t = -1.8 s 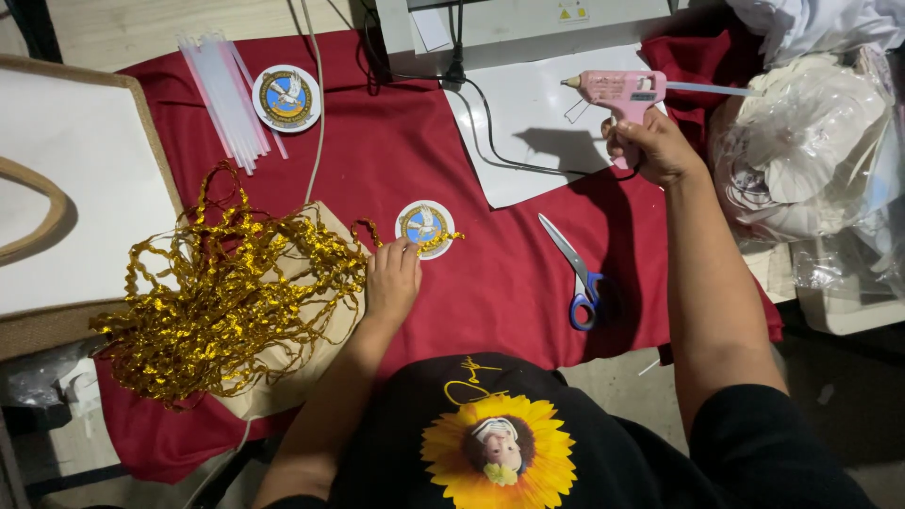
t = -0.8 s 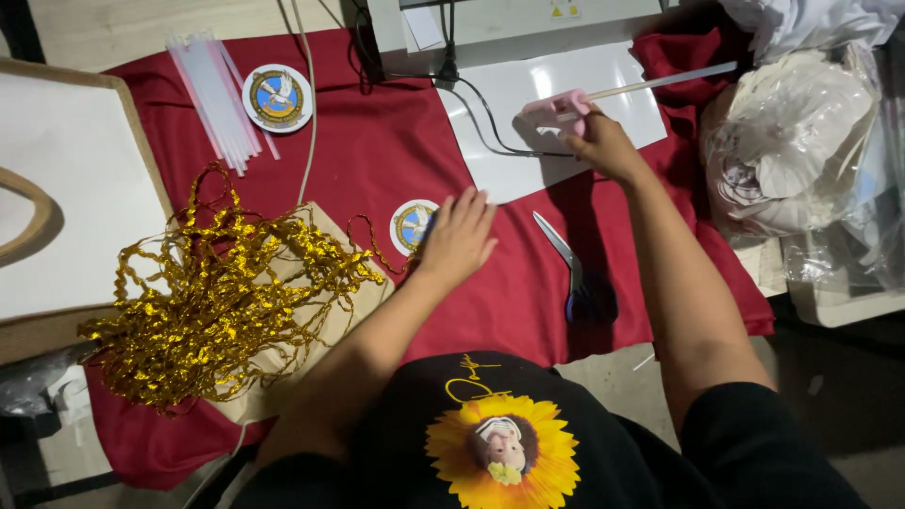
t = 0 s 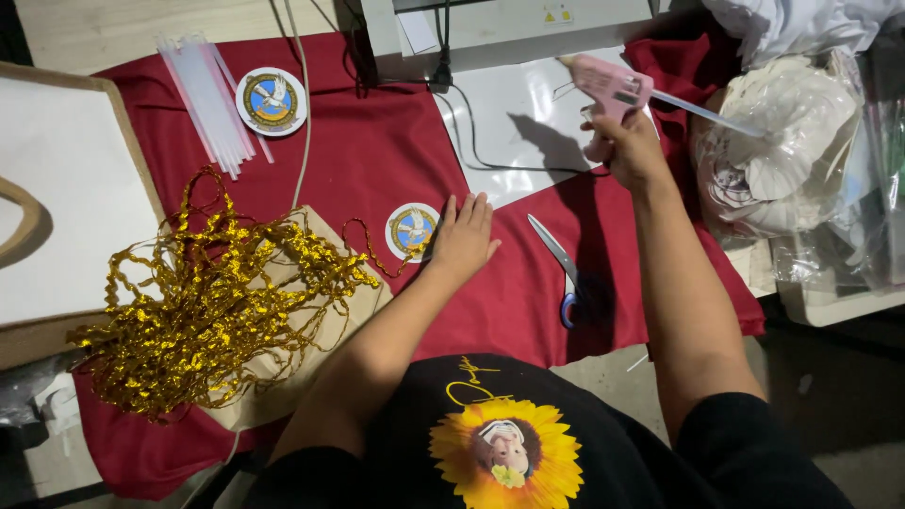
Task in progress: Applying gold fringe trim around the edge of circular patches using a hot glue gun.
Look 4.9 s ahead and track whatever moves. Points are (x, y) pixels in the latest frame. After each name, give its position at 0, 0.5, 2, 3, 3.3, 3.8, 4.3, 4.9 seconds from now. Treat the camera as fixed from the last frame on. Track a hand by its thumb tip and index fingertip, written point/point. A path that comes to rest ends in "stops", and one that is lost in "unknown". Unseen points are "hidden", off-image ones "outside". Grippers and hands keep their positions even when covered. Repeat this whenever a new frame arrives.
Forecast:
pink hot glue gun: (612, 86) (594, 93) (616, 89) (577, 115) (590, 110) (580, 118) (628, 91) (509, 159)
left hand: (497, 242)/(487, 203) (498, 244)/(487, 203) (497, 244)/(487, 203) (678, 139)/(673, 140) (658, 159)/(674, 132) (513, 237)/(504, 212) (507, 234)/(501, 217) (428, 263)/(415, 235)
right hand: (594, 123)/(598, 108) (587, 123)/(583, 114) (610, 110)/(599, 111) (573, 145)/(600, 124) (586, 140)/(597, 123) (577, 139)/(590, 124) (611, 123)/(607, 112) (519, 177)/(513, 165)

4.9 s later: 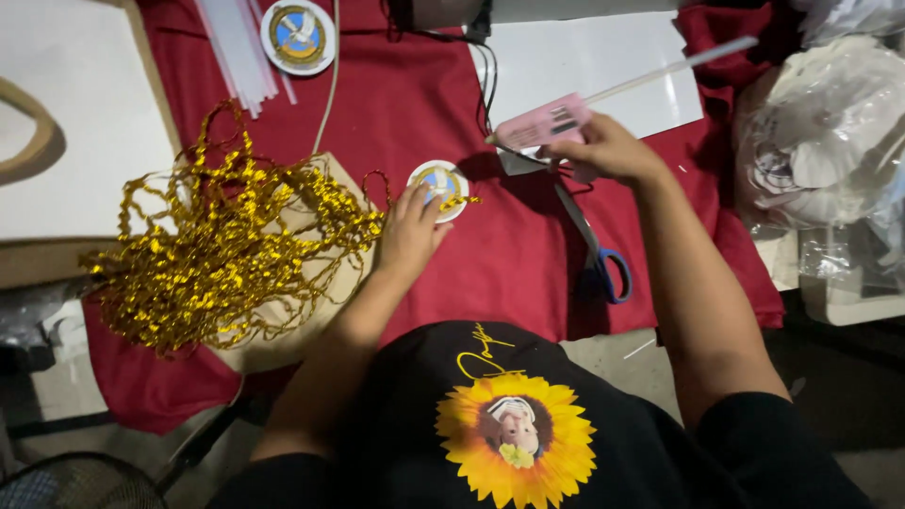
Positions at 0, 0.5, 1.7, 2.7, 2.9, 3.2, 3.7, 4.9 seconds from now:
pink hot glue gun: (547, 124) (482, 137) (468, 138) (471, 139) (473, 139) (475, 140) (481, 143) (636, 93)
left hand: (449, 227)/(439, 196) (454, 229)/(448, 198) (444, 222)/(449, 200) (443, 222)/(449, 201) (443, 221)/(449, 202) (443, 222)/(448, 202) (442, 223)/(448, 202) (442, 226)/(443, 217)
right hand: (556, 144)/(549, 132) (494, 151)/(494, 148) (481, 150)/(483, 146) (481, 152)/(488, 147) (482, 153)/(490, 148) (485, 154)/(493, 150) (492, 157)/(499, 154) (622, 116)/(631, 109)

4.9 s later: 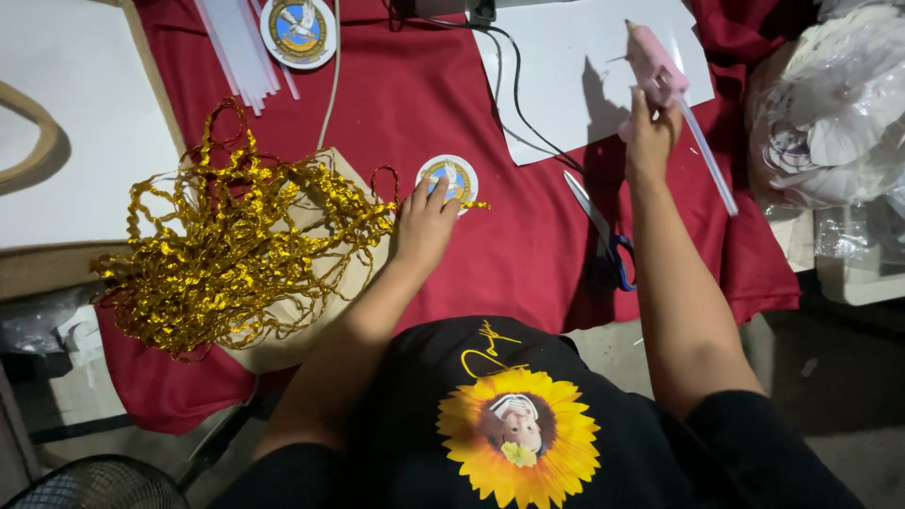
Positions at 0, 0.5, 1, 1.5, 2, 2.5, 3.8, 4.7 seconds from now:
pink hot glue gun: (656, 68) (638, 73) stops
left hand: (450, 212)/(452, 202) (455, 215)/(453, 204) (450, 221)/(458, 206) (450, 159)/(445, 157) (449, 156)/(444, 154) (448, 154)/(445, 155) (448, 152)/(437, 151) (439, 154)/(433, 151)
right hand: (639, 93)/(648, 85) (625, 167)/(640, 163) (477, 211)/(484, 204) (478, 168)/(481, 168) (475, 164)/(483, 164) (480, 164)/(484, 165) (480, 179)/(466, 160) (477, 182)/(461, 158)

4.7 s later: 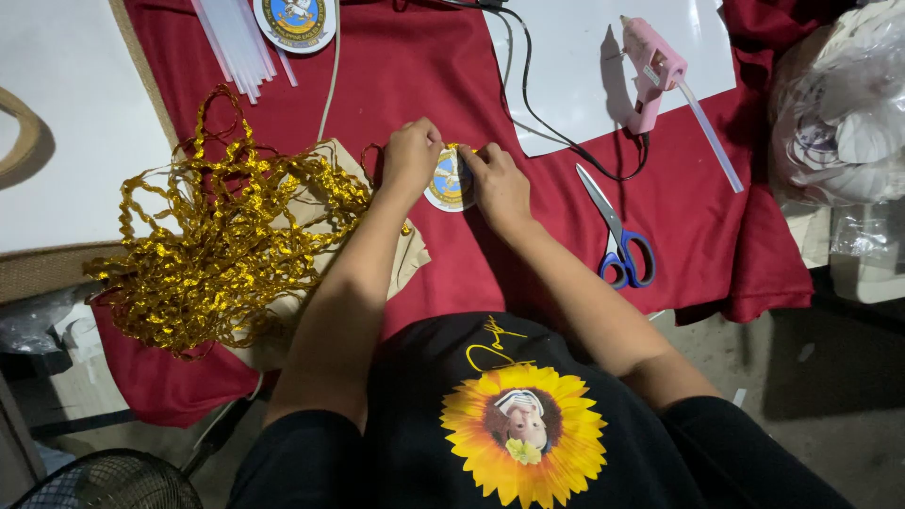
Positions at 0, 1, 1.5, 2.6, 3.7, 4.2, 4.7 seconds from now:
left hand: (440, 141)/(434, 138) (437, 144)/(436, 136) (437, 156)/(443, 141) (445, 172)/(466, 145) (450, 176)/(470, 148) stops
right hand: (480, 172)/(463, 147) (480, 174)/(460, 144) (489, 168)/(487, 145) (482, 173)/(479, 151) stops

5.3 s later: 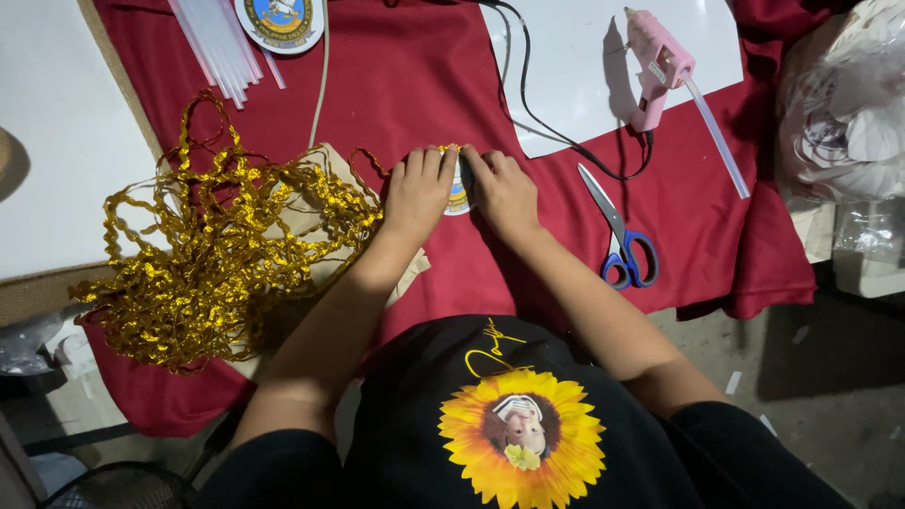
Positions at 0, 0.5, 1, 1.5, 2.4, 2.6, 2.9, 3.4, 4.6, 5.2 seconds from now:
pink hot glue gun: (662, 55) (662, 55) (662, 55) (662, 55) (662, 55) (662, 55) (662, 55) (662, 55) (673, 44) (701, 30)
round dove emblem patch: (452, 182) (450, 184) (448, 181) (454, 182) (454, 183) (448, 190) (451, 156) (462, 177) (460, 186) (453, 171)
left hand: (441, 177)/(448, 145) (432, 173)/(436, 153) (430, 162)/(430, 149) (432, 157)/(425, 152) (444, 157)/(440, 152) (445, 160)/(440, 154) (435, 137)/(438, 117) (456, 148)/(455, 141) (476, 221)/(464, 169) (465, 209)/(463, 166)
right hand: (479, 178)/(470, 146) (481, 180)/(466, 150) (482, 178)/(464, 148) (497, 150)/(498, 164) (479, 156)/(473, 158) (479, 159)/(474, 160) (474, 164)/(474, 167) (485, 168)/(494, 154) (660, 67)/(663, 57) (683, 63)/(701, 37)

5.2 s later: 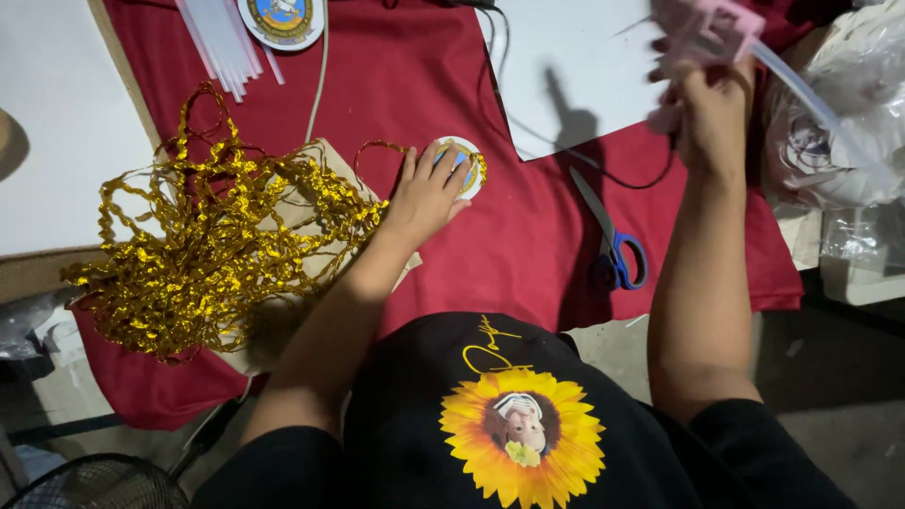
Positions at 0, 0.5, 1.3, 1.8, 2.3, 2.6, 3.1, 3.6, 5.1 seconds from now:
pink hot glue gun: (707, 31) (517, 114) (524, 115) (524, 116) (541, 119) (539, 119) (553, 114) (556, 113) (534, 121)
left hand: (467, 206)/(466, 163) (468, 203)/(468, 164) (456, 177)/(459, 168) (462, 169)/(458, 165) (455, 179)/(459, 165) (459, 178)/(461, 167) (459, 158)/(457, 150) (462, 148)/(464, 140) (459, 177)/(468, 160)
right hand: (686, 66)/(705, 41) (522, 130)/(527, 118) (533, 129)/(538, 120) (529, 130)/(536, 121) (545, 131)/(543, 126) (542, 132)/(542, 127) (557, 126)/(551, 127) (560, 125)/(555, 119) (537, 133)/(541, 127)

